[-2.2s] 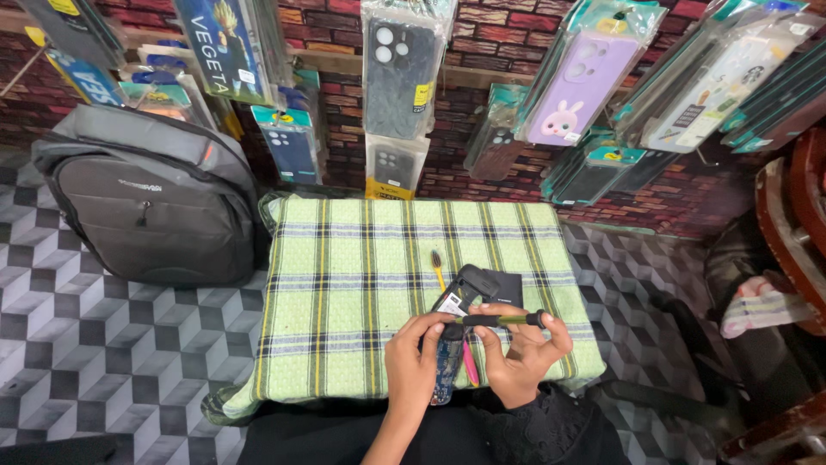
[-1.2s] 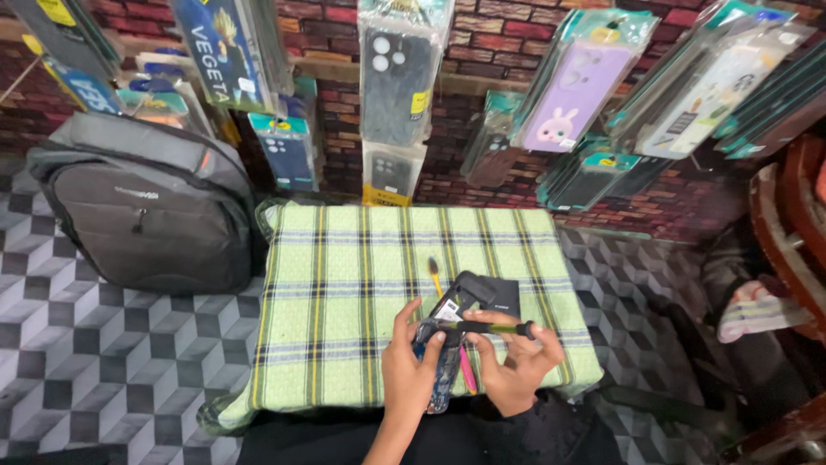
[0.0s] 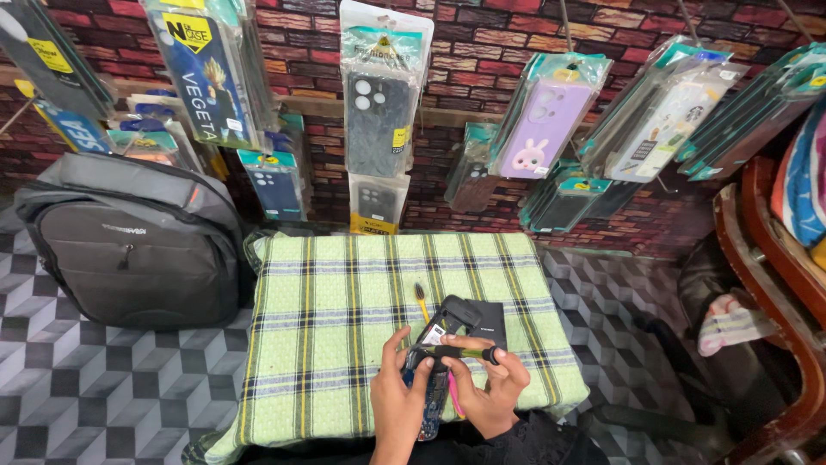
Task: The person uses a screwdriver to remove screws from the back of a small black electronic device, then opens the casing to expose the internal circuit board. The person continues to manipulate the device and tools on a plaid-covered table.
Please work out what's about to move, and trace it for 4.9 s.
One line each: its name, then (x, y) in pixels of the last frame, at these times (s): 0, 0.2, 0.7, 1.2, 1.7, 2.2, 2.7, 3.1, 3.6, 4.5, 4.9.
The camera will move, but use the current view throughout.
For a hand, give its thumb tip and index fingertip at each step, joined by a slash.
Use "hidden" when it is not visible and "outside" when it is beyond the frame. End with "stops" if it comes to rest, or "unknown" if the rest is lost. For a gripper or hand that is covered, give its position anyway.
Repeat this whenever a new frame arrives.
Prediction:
black and green screwdriver: (462, 351) (460, 356) (456, 359) (447, 348) (451, 346) (448, 358) (439, 344) (429, 353) (439, 339) (437, 341) (420, 362)
phone body with blue circuit board: (430, 393) (429, 393) (430, 393) (429, 395) (428, 394) (427, 393) (427, 393) (424, 394) (427, 391) (423, 392) (404, 381)
left hand: (429, 360)/(407, 327) (429, 362)/(409, 330) (429, 357)/(416, 340) (427, 359)/(413, 342) (427, 359)/(412, 343) (426, 359)/(410, 342) stops
right hand: (446, 357)/(491, 346) (446, 360)/(485, 347) (441, 362)/(483, 355) (440, 360)/(470, 346) (438, 363)/(479, 341) (430, 360)/(470, 354) (436, 358)/(464, 339) (421, 353)/(441, 348) (439, 353)/(461, 340) (425, 356)/(461, 337) (415, 365)/(425, 368)

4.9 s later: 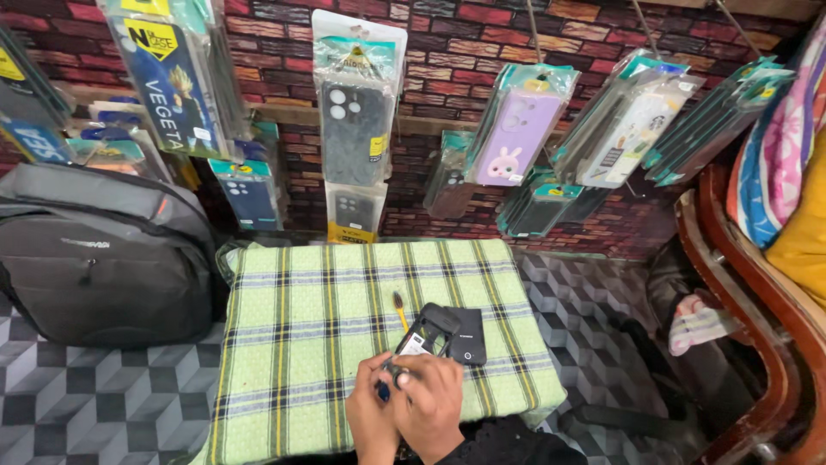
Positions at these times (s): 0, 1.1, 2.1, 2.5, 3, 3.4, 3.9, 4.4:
black and green screwdriver: (398, 373) hidden (457, 340) (450, 348) (451, 372) (431, 384) stops
phone body with blue circuit board: (385, 391) (400, 403) (307, 361) (319, 358) (377, 365) (388, 376) (394, 380) (399, 378)
black phone back housing with white label: (427, 332) (427, 332) (425, 339) (430, 339) (414, 362) (391, 372) (396, 376) (400, 374)
left hand: (399, 380)/(385, 356) (394, 366)/(378, 351) (281, 353)/(292, 327) (296, 353)/(305, 324) (350, 346)/(361, 337) (363, 349)/(376, 332) (374, 360)/(377, 333) (380, 359)/(387, 334)
right hand: (393, 376)/(403, 379) (455, 456)/(462, 419) (436, 355)/(467, 311) (435, 355)/(466, 316) (439, 373)/(456, 350) (423, 384)/(436, 355) stops

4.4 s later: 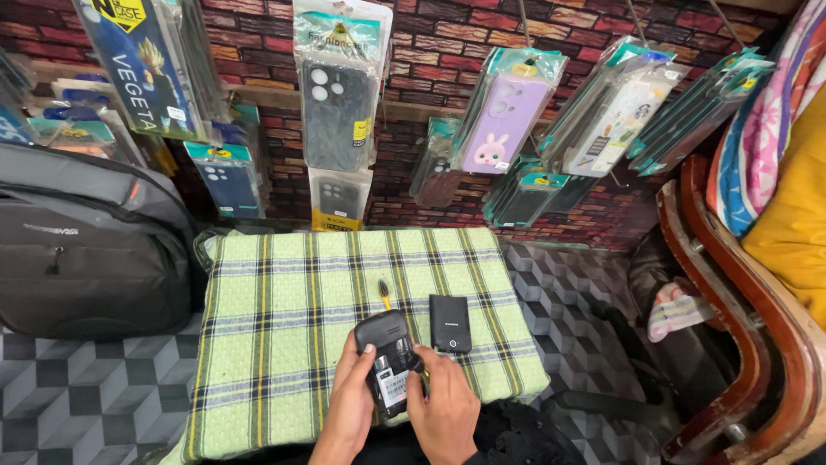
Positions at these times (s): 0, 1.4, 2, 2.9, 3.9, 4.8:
black and green screwdriver: (423, 375) (436, 347) (416, 358) (408, 364) (399, 379) (421, 344)
phone body with blue circuit board: (388, 367) (402, 381) (344, 353) (350, 354) (336, 372) (260, 373)
black phone back housing with white label: (390, 363) (402, 378) (344, 350) (350, 352) (336, 370) (261, 371)
left hand: (370, 348)/(377, 323) (396, 355)/(397, 352) (299, 339)/(320, 322) (305, 338)/(330, 316) (304, 345)/(339, 320) (220, 354)/(245, 345)
right hand: (416, 370)/(421, 347) (410, 355)/(409, 345) (397, 364)/(388, 346) (385, 378)/(382, 366) (373, 398)/(377, 395) (405, 348)/(447, 331)

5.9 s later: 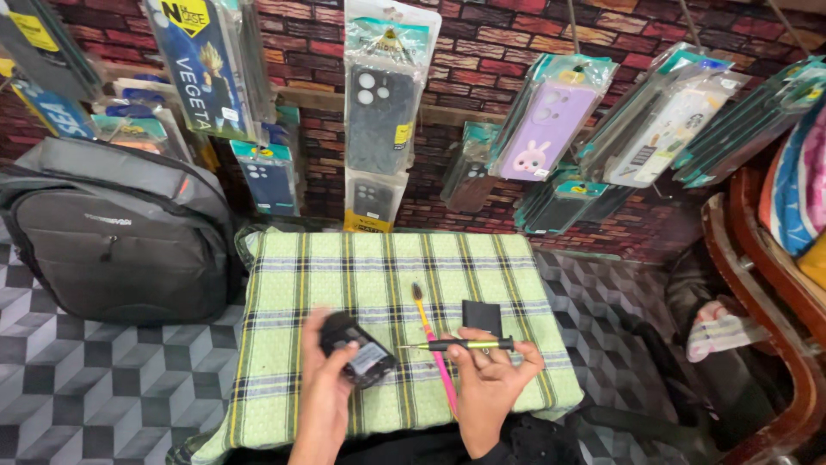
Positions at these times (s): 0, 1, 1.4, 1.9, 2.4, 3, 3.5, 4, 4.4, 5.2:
black and green screwdriver: (465, 344) (481, 349) (483, 353) (486, 352) (489, 351) (485, 342) (474, 352) (443, 375) stops
phone body with blue circuit board: (356, 353) (396, 356) (396, 357) (398, 357) (403, 360) (411, 364) (403, 354) (393, 350) stops
black phone back housing with white label: (356, 350) (396, 355) (396, 355) (398, 356) (403, 359) (411, 363) (403, 353) (394, 348) stops
left hand: (350, 349)/(323, 313) (404, 348)/(408, 355) (405, 350)/(410, 355) (409, 352)/(414, 357) (417, 360)/(420, 363) (421, 357)/(428, 362) (402, 341)/(409, 320) (387, 333)/(394, 311) stops
right hand: (455, 349)/(507, 340) (469, 353)/(525, 349) (473, 357)/(528, 352) (474, 357)/(529, 353) (477, 357)/(530, 347) (469, 357)/(531, 327) (454, 368)/(514, 338) (429, 390)/(473, 364) stops

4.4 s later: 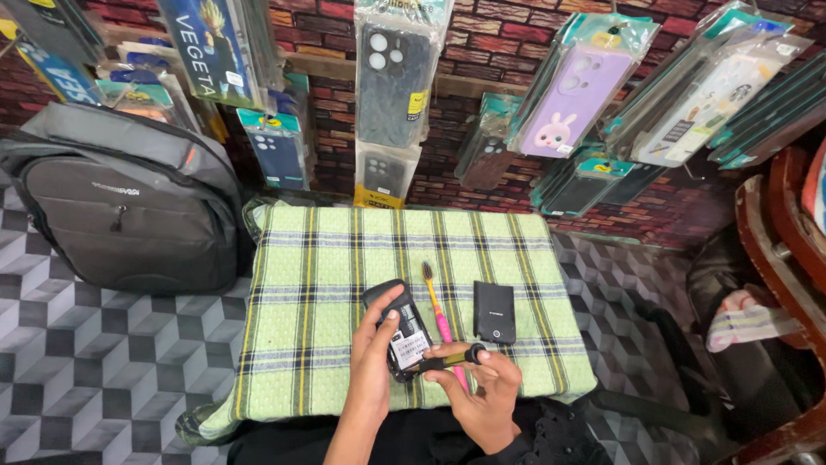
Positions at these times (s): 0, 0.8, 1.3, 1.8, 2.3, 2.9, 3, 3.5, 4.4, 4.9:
black and green screwdriver: (447, 360) (448, 361) (446, 361) (503, 337) (503, 341) (507, 340) (504, 341) (454, 367) (437, 369) (438, 359)
phone body with blue circuit board: (399, 332) (401, 333) (402, 335) (420, 345) (424, 346) (425, 346) (421, 342) (398, 330) (394, 331) (389, 329)
black phone back housing with white label: (400, 329) (402, 332) (404, 332) (420, 344) (424, 345) (425, 345) (421, 340) (399, 328) (396, 330) (390, 328)
left hand: (393, 313)/(402, 292) (397, 314)/(405, 292) (401, 316)/(410, 295) (427, 331)/(436, 335) (433, 332)/(438, 344) (423, 323)/(443, 329) (414, 318)/(437, 321) (378, 305)/(406, 298) (375, 307)/(401, 294) (365, 306)/(393, 289)
right hand: (433, 374)/(477, 353) (434, 374)/(478, 351) (434, 375)/(478, 350) (481, 344)/(551, 336) (479, 345)/(551, 338) (483, 344)/(556, 337) (480, 346)/(551, 336) (436, 382)/(486, 357) (422, 384)/(460, 361) (419, 368)/(461, 344)

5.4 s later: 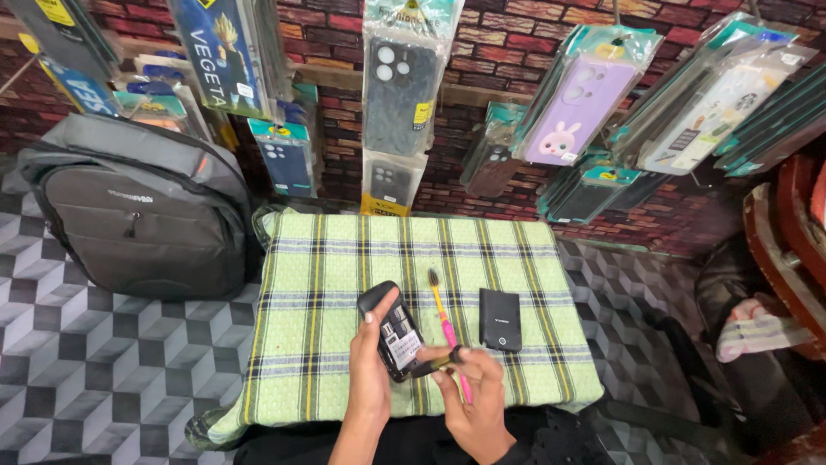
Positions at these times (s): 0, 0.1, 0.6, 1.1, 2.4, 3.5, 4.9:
black and green screwdriver: (438, 363) (439, 365) (441, 360) (444, 356) (434, 337) (509, 318) (511, 315)
phone body with blue circuit board: (392, 332) (392, 332) (388, 327) (384, 323) (333, 323) (410, 345) (392, 346)
black phone back housing with white label: (394, 331) (394, 331) (389, 324) (385, 321) (334, 320) (410, 342) (392, 343)
left hand: (366, 310)/(395, 292) (365, 310)/(394, 292) (356, 314)/(386, 287) (345, 318)/(377, 285) (284, 327)/(306, 288) (431, 341)/(435, 331) (416, 339)/(411, 333)
right hand: (433, 374)/(461, 351) (429, 372)/(465, 347) (433, 374)/(463, 353) (429, 376)/(468, 355) (416, 349)/(459, 321) (486, 326)/(550, 306) (487, 323)/(551, 302)

